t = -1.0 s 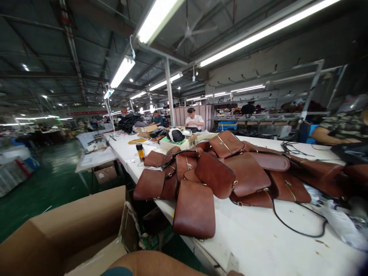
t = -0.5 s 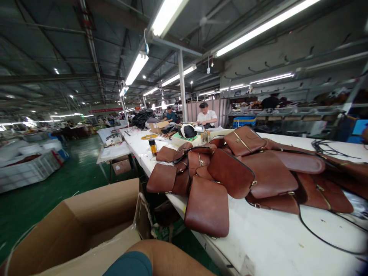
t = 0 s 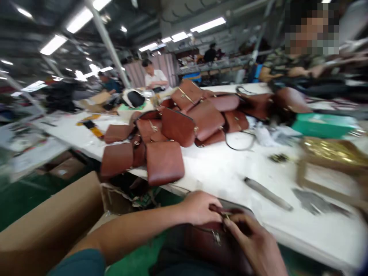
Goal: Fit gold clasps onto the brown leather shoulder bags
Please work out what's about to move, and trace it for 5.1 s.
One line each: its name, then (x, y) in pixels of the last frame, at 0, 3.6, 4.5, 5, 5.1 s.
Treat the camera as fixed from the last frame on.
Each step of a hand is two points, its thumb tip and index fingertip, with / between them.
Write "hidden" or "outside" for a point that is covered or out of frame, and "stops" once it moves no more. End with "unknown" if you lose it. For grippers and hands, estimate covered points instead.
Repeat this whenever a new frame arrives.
brown leather shoulder bag: (216, 239) (226, 225) (218, 216) (218, 212) (217, 212)
left hand: (226, 225)/(223, 218) (259, 250)/(252, 249) (241, 267)/(244, 229) (236, 266)/(241, 227) (235, 263)/(240, 225)
right hand: (231, 222)/(232, 223) (262, 241)/(254, 233) (250, 227)/(251, 237) (315, 209)/(315, 204) (306, 203)/(307, 198)

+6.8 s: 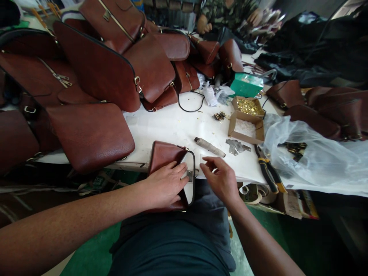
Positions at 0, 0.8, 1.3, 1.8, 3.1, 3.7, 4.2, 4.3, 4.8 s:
brown leather shoulder bag: (171, 173) (169, 172) (169, 173) (169, 170) (202, 200) (198, 196) (197, 194) (198, 195) (199, 198)
tape-wrapped metal hand tool: (210, 147) (200, 159) (202, 171) (200, 171) (200, 149) (208, 163) (206, 165) (205, 167) (211, 170)
small metal backing plate: (190, 176) (187, 175) (187, 177) hidden (189, 186) (186, 172) stops
left hand: (183, 197)/(189, 179) (184, 196)/(191, 178) (181, 195)/(189, 179) (182, 190)/(191, 176) (191, 188)/(185, 196) (189, 172)/(188, 181) (189, 172)/(188, 180) (190, 174)/(188, 181) (192, 178)/(188, 182)
right hand: (202, 163)/(201, 158) (198, 143)/(201, 152) (201, 160)/(201, 170) (195, 164)/(195, 173) (180, 160)/(191, 163) (215, 147)/(210, 157) (210, 147)/(206, 157) (205, 152)/(202, 161) (202, 164)/(199, 167)

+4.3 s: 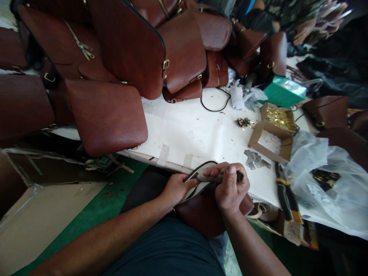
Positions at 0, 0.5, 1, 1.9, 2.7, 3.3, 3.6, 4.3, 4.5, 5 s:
brown leather shoulder bag: (206, 205) (206, 209) (207, 209) (191, 217) (194, 207) (194, 207) (192, 206) (184, 206) stops
tape-wrapped metal hand tool: (220, 177) (228, 184) (213, 179) (222, 159) stops
small metal backing plate: (196, 178) (195, 179) (194, 180) (196, 196) (201, 185) (202, 186) (202, 185) (197, 183) hidden hidden
strip of white tape: hidden hidden hidden (264, 219) (254, 217) (262, 212) (262, 212) (197, 194) (196, 187) hidden
left hand: (201, 181)/(197, 187) (202, 185)/(197, 188) (203, 187)/(196, 189) (196, 196)/(191, 191) (199, 188)/(209, 182) (198, 189)/(208, 184) (196, 185)/(210, 183) (190, 189)/(198, 186) (187, 188)/(198, 184) (201, 188)/(197, 183)
right hand: (230, 166)/(222, 174) (229, 183)/(222, 183) (211, 181)/(208, 184) (272, 217)/(266, 214) (267, 211)/(258, 208) (267, 216)/(257, 209) (267, 215)/(259, 211) (205, 192)/(203, 196) (204, 190)/(202, 194) (205, 188)/(204, 191)

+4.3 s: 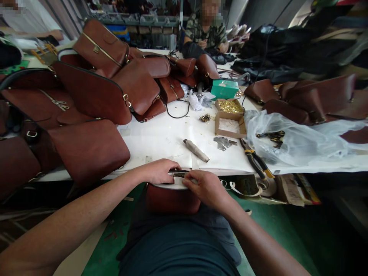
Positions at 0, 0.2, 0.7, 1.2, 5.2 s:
brown leather shoulder bag: (95, 94) (95, 94) (95, 94) (95, 94) (183, 144)
left hand: (173, 181)/(181, 177) (171, 181)/(181, 176) (182, 177)/(180, 175) (187, 178)/(179, 177) (115, 147)/(119, 136)
right hand: (184, 178)/(185, 182) (184, 177)/(185, 181) (185, 176)/(187, 179) (189, 177)/(190, 182) (210, 138)/(208, 138)

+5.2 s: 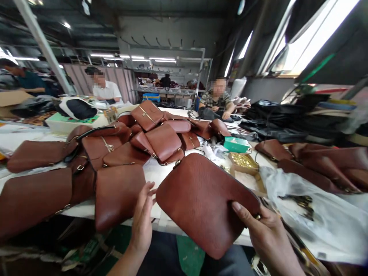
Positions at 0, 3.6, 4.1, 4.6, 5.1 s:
brown leather shoulder bag: (204, 201) outside outside (233, 266) (248, 265)
left hand: (148, 196)/(149, 183) outside outside outside outside/(233, 260)
right hand: (233, 205)/(229, 201) outside unknown

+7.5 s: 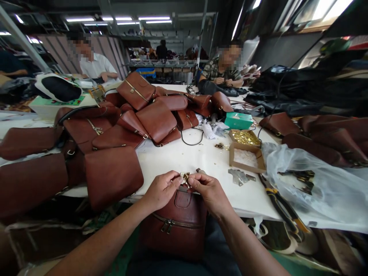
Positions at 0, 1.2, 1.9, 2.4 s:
brown leather shoulder bag: (175, 222) (186, 216) (183, 213) (180, 213)
gold clasp: (186, 179) (196, 175) (197, 175) (193, 179)
left hand: (183, 178)/(183, 183) (192, 174)/(188, 182) (190, 175)/(187, 184) (186, 186)/(191, 183)
right hand: (188, 179)/(187, 180) (198, 184)/(198, 177) (205, 173)/(200, 178) (195, 177)/(197, 179)

